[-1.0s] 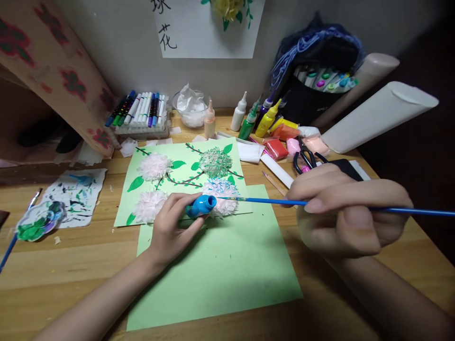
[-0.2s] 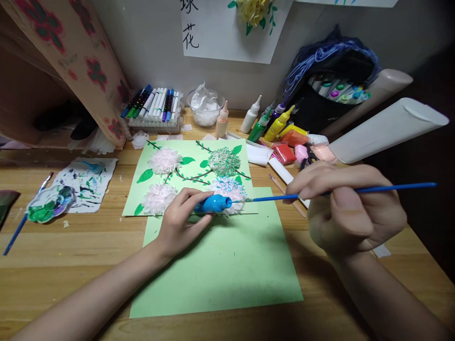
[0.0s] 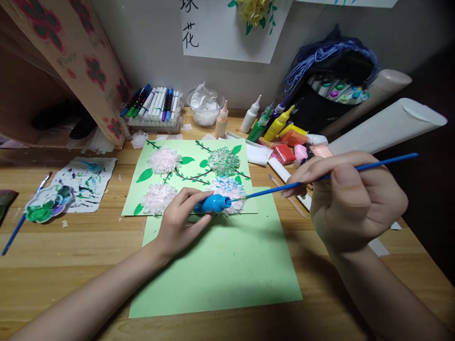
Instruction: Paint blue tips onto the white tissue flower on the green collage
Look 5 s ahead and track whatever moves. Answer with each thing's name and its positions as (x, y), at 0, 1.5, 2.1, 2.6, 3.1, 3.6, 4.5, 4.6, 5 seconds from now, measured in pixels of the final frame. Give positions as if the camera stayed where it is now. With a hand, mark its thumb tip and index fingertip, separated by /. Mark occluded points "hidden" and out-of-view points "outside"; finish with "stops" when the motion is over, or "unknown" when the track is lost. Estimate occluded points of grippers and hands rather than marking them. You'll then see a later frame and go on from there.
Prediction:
thin blue paintbrush: (323, 177) (287, 197) (288, 199) (287, 196) (286, 200) (288, 213) (285, 222) stops
right hand: (331, 165)/(302, 182) (300, 193)/(303, 201) (303, 193)/(302, 200) (307, 191)/(305, 197) (288, 202)/(294, 205) (284, 212)/(281, 210) (276, 219)/(286, 224) stops

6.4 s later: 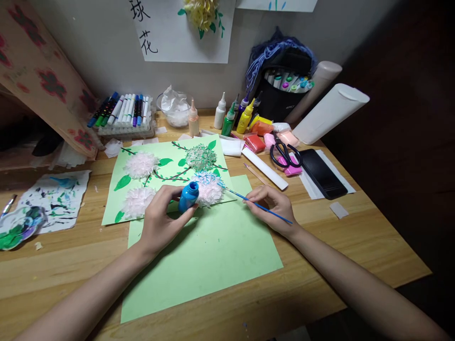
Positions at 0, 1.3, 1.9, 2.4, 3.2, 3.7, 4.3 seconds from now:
thin blue paintbrush: (257, 205) (259, 204) (259, 197) (257, 193) (255, 191) (258, 191) (262, 191)
right hand: (247, 205)/(253, 205) (247, 202)/(254, 203) (251, 195)/(258, 197) (250, 192)/(257, 194) (247, 192)/(253, 191) (251, 191)/(257, 191) (253, 192)/(257, 190)

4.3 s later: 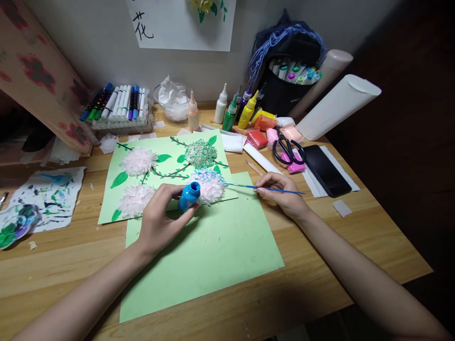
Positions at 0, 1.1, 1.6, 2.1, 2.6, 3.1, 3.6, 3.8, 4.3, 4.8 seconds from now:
thin blue paintbrush: (264, 189) (269, 184) (264, 190) (263, 188) (264, 187) (272, 181) (289, 185) (283, 189) (280, 188) (273, 179)
right hand: (255, 190)/(258, 188) (261, 183)/(264, 184) (255, 188)/(260, 189) (253, 186)/(258, 188) (255, 184)/(259, 187) (267, 181)/(270, 181) (260, 189)/(249, 194) (256, 193)/(246, 199) (253, 191)/(245, 198) (258, 181)/(247, 189)

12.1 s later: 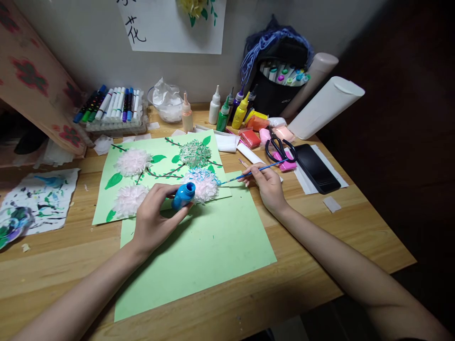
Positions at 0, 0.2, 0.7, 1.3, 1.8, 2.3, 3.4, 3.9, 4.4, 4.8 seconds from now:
thin blue paintbrush: (252, 172) (253, 173) (257, 173) (262, 204) (261, 190) (257, 172) stops
right hand: (251, 167)/(245, 175) (251, 168)/(245, 176) (262, 165)/(253, 172) (253, 204)/(238, 205) (263, 185)/(250, 190) (258, 165)/(252, 173) (254, 166)/(248, 174) stops

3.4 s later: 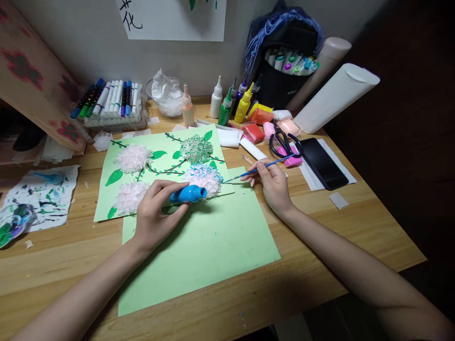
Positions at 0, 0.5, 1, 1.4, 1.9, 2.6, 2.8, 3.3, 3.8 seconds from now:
thin blue paintbrush: (258, 170) (257, 170) (258, 170) (258, 169) (258, 169) (265, 194) (265, 190) (264, 174) (262, 174)
right hand: (258, 162)/(251, 170) (257, 165)/(250, 172) (259, 164)/(252, 172) (259, 165)/(251, 172) (259, 163)/(251, 171) (261, 193)/(248, 197) (265, 186)/(254, 191) (259, 170)/(251, 177) (258, 168)/(250, 176)

